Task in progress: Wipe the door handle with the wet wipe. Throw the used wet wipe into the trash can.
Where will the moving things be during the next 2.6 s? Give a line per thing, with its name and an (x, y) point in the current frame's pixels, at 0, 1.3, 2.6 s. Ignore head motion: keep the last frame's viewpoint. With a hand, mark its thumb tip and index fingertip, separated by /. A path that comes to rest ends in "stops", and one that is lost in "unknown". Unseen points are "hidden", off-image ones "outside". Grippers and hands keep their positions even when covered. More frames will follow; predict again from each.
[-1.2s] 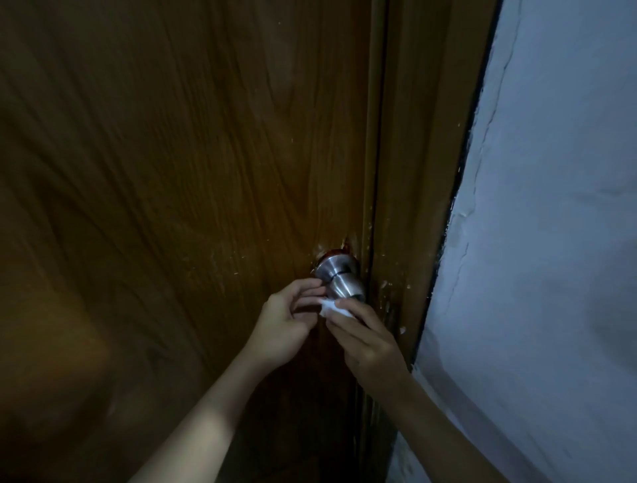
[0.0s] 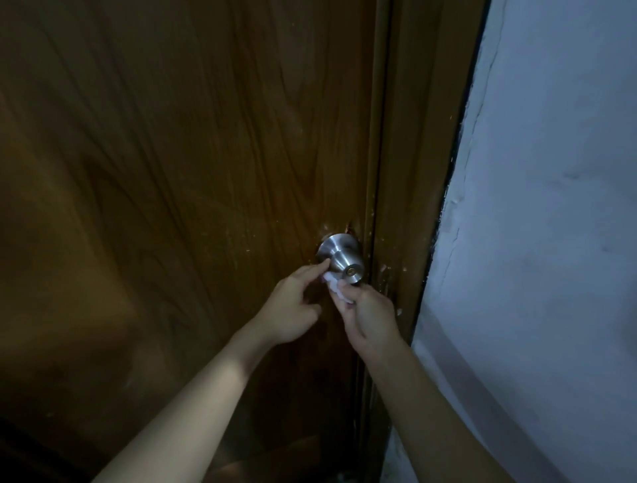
white wet wipe: (336, 287) outside outside
left hand: (319, 305)/(330, 255) outside outside
right hand: (337, 285)/(332, 275) outside outside

